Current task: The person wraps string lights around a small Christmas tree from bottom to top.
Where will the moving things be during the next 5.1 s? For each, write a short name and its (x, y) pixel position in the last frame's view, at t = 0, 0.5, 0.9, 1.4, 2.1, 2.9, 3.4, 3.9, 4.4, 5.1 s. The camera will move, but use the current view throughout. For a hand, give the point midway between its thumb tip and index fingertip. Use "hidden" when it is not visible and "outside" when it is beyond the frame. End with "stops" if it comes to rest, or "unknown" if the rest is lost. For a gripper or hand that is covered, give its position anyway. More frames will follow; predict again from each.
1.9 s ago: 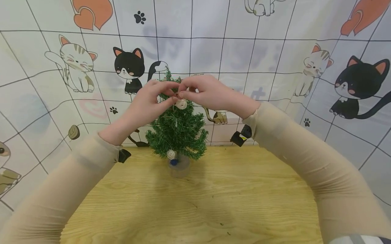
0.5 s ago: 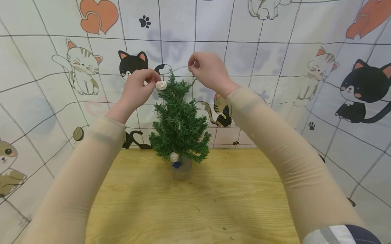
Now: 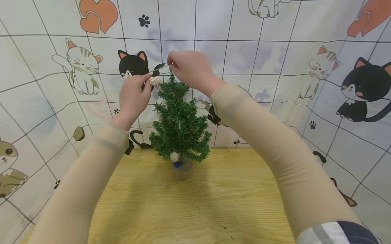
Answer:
string lights with white woven balls: (158, 79) (153, 80) (168, 73) (182, 78) (185, 102) (186, 115) (184, 112) (185, 110) (183, 107) (182, 108)
left hand: (153, 76) (155, 87) (162, 78) (159, 80) (159, 81) (176, 105) (165, 87) (165, 90) (164, 87) (159, 90)
right hand: (173, 64) (167, 67) (177, 62) (194, 68) (199, 99) (198, 123) (197, 114) (200, 107) stops

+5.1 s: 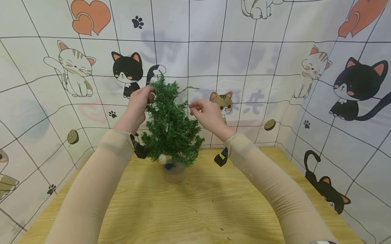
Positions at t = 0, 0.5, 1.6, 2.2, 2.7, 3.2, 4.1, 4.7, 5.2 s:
string lights with white woven balls: (177, 110) (176, 111) (176, 115) (178, 114) (176, 116) (177, 120) (180, 121) (179, 127) (179, 120)
right hand: (193, 108) (192, 110) (192, 120) (194, 119) (192, 119) (190, 131) (190, 122) (184, 130) (186, 121)

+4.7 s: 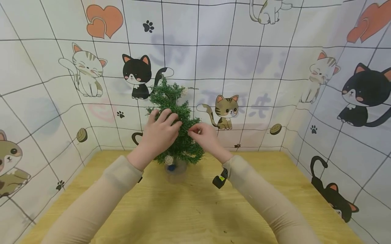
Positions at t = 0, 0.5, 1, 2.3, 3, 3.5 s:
string lights with white woven balls: (185, 129) (185, 122) (186, 116) (185, 125) (176, 127) (176, 127)
left hand: (181, 126) (182, 126) (183, 127) (184, 135) (148, 129) (156, 159)
right hand: (190, 132) (192, 123) (197, 109) (189, 128) (203, 126) (212, 139)

